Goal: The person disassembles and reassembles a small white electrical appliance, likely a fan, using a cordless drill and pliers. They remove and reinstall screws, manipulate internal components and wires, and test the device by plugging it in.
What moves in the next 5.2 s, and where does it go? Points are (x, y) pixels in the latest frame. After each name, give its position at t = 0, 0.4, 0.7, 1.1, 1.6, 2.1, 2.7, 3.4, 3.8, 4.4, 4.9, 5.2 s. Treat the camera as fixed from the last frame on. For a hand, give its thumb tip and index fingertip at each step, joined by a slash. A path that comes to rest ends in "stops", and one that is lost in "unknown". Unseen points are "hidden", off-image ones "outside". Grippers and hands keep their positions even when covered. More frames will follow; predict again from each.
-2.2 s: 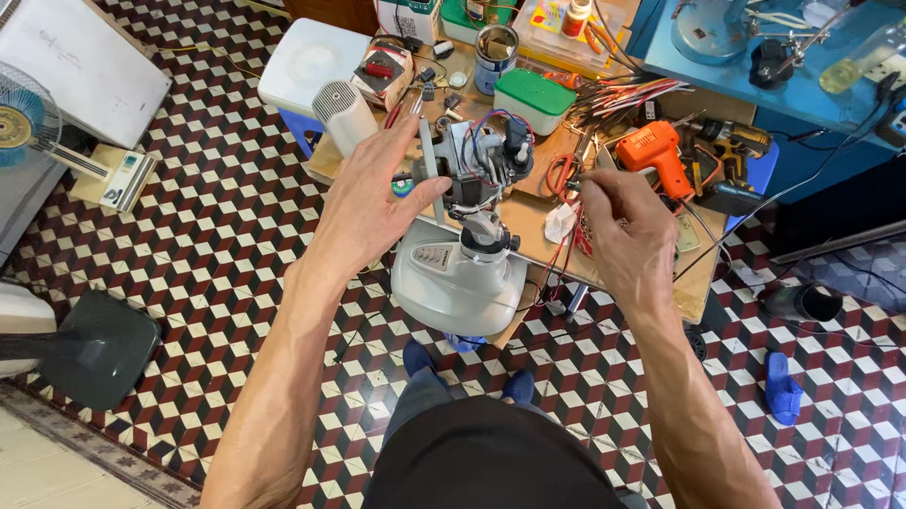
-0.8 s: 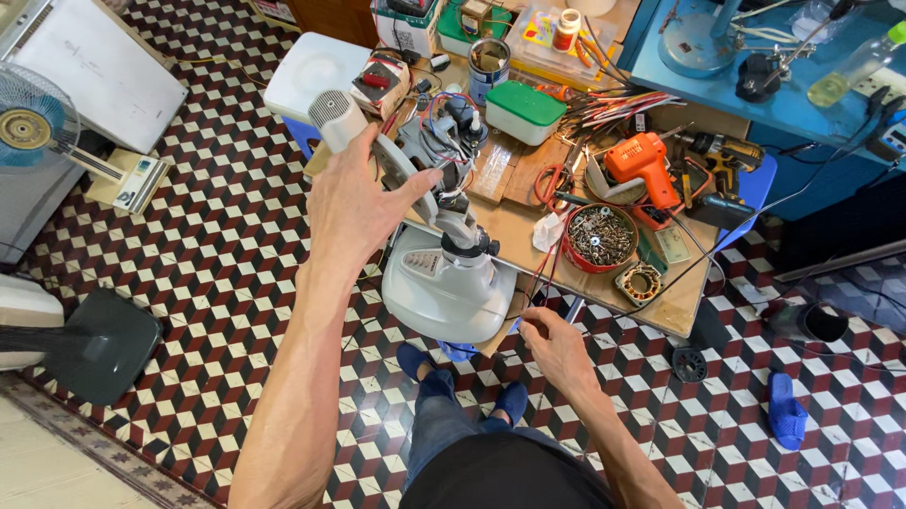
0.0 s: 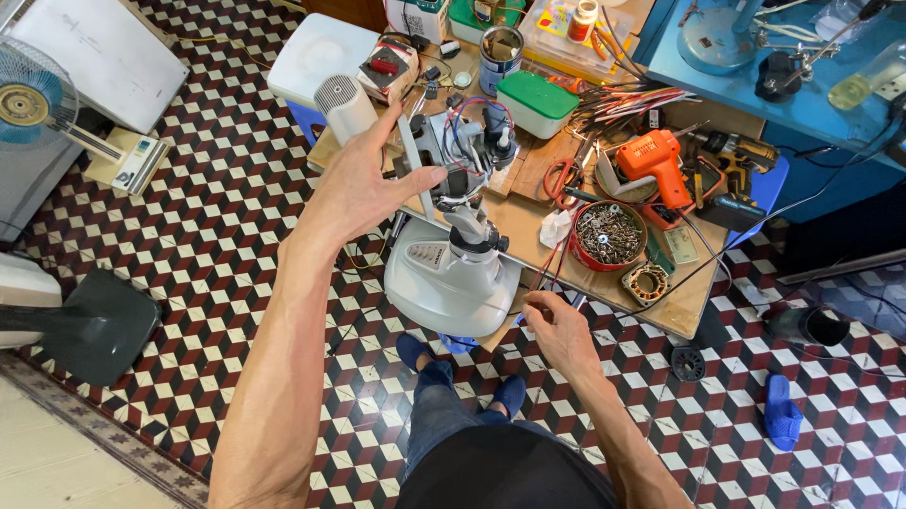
white table fan with exposed motor: (462, 230) (462, 234) (460, 233) (458, 235) (451, 237) (447, 242) (450, 243) (456, 243) (456, 243) (452, 242) (425, 229) (418, 224)
left hand: (440, 180)/(395, 102) (448, 182)/(394, 107) (445, 181)/(391, 105) (438, 173)/(395, 102) (431, 166)/(402, 104) (422, 158)/(412, 107) (428, 126)/(422, 107) (445, 120)/(450, 107) (444, 118)/(447, 103) (343, 187)/(357, 179) (361, 159)/(383, 161) (363, 156)/(381, 157)
right hand: (528, 310)/(527, 299) (528, 296)/(527, 287) (542, 247)/(541, 238) (529, 151)/(528, 136) (507, 157)/(507, 143) (510, 171)/(516, 159) (502, 183)/(508, 175) (520, 194)/(520, 179) (519, 189)/(515, 168) (519, 308)/(529, 282) (433, 323)/(448, 308) (419, 339)/(437, 328)

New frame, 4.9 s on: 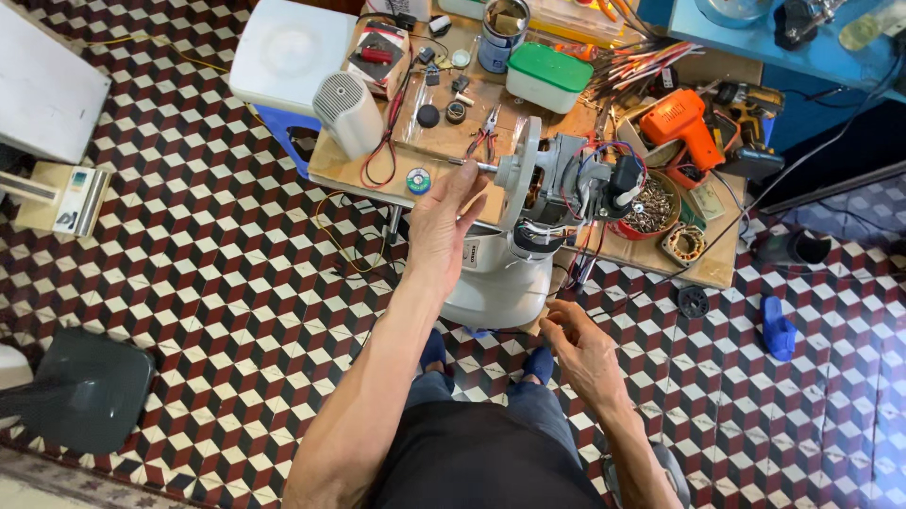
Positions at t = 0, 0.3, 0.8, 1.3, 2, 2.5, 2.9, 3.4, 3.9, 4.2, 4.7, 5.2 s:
white table fan with exposed motor: (527, 230) (515, 226) (516, 247) stops
left hand: (465, 171)/(475, 167) (463, 168)/(472, 162) (430, 244)/(437, 241) (448, 292)/(453, 281) (481, 329)/(485, 319) (652, 436)/(629, 442) (714, 483)/(728, 475) outside (686, 479)/(699, 457) (590, 435)/(594, 426) (430, 321)/(442, 316) (408, 289)/(416, 266)
right hand: (548, 323)/(551, 304) (534, 342)/(540, 325) (538, 380)/(548, 369) (492, 366)/(502, 352) (543, 381)/(554, 373) outside outside outside outside (691, 508)/(702, 464) (576, 413)/(584, 382) (522, 355)/(535, 328)

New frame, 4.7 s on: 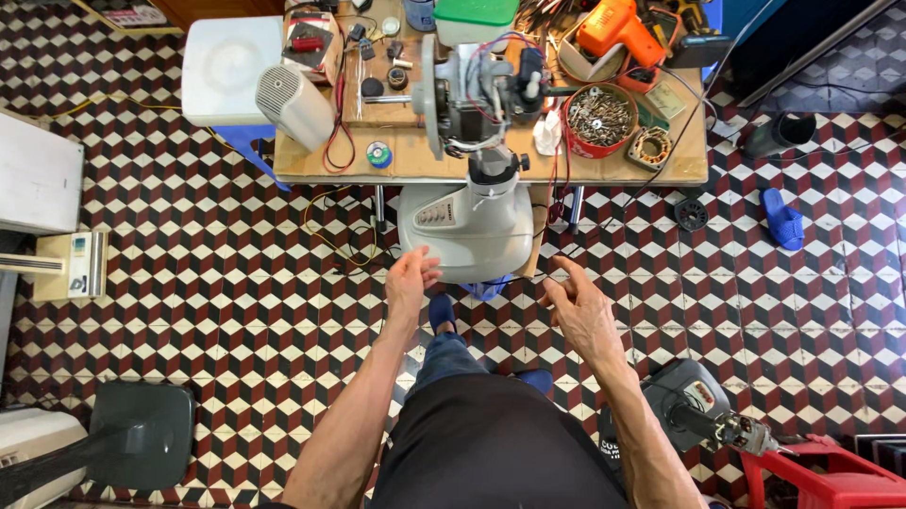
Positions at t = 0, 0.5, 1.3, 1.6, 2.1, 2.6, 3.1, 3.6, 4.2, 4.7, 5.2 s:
white vented motor cover: (294, 106) (294, 106) (288, 94) (284, 88) (294, 142) (512, 246) (608, 172) (577, 99) (499, 88) (497, 123) (492, 127)
left hand: (415, 251)/(428, 248) (391, 229)/(394, 210) (300, 110)/(238, 83) (285, 92)/(233, 61) (300, 159)/(210, 109) (550, 281)/(475, 219) (645, 186)/(584, 126) (614, 90)/(542, 57) (543, 45)/(474, 63) (532, 88)/(470, 102) (529, 84)/(467, 108)
right hand: (550, 282)/(556, 259) (492, 245)/(503, 224) (442, 241)/(450, 228) (436, 260)/(443, 251) (393, 239)/(392, 226) (585, 287)/(576, 271) (662, 231)/(656, 224) (640, 57)/(629, 56) outside outside outside

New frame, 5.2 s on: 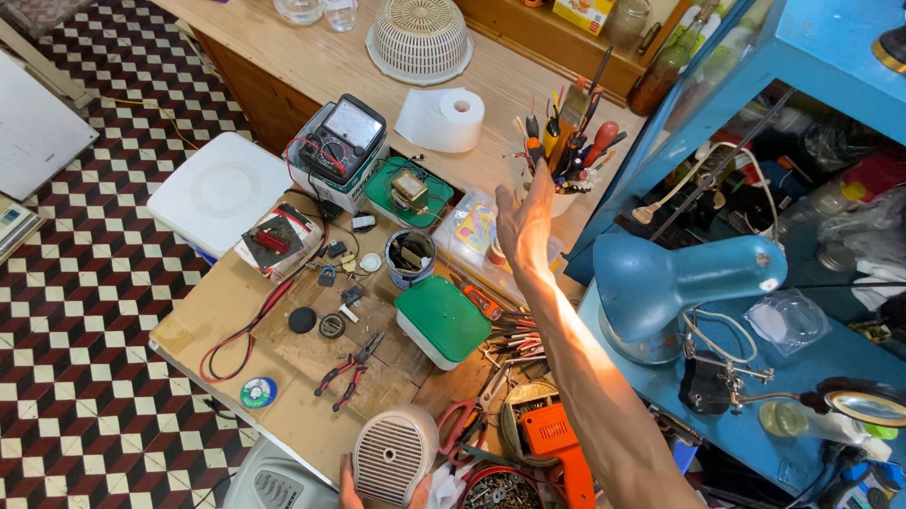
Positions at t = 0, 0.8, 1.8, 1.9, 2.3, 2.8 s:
white vented motor cover: (394, 454) (430, 467) (415, 455) (415, 465) outside outside
left hand: (431, 475)/(352, 452) (442, 469)/(364, 447) (445, 495)/(365, 461) (441, 503)/(364, 464) outside outside
right hand: (501, 189)/(543, 157) (555, 102)/(579, 92) unknown

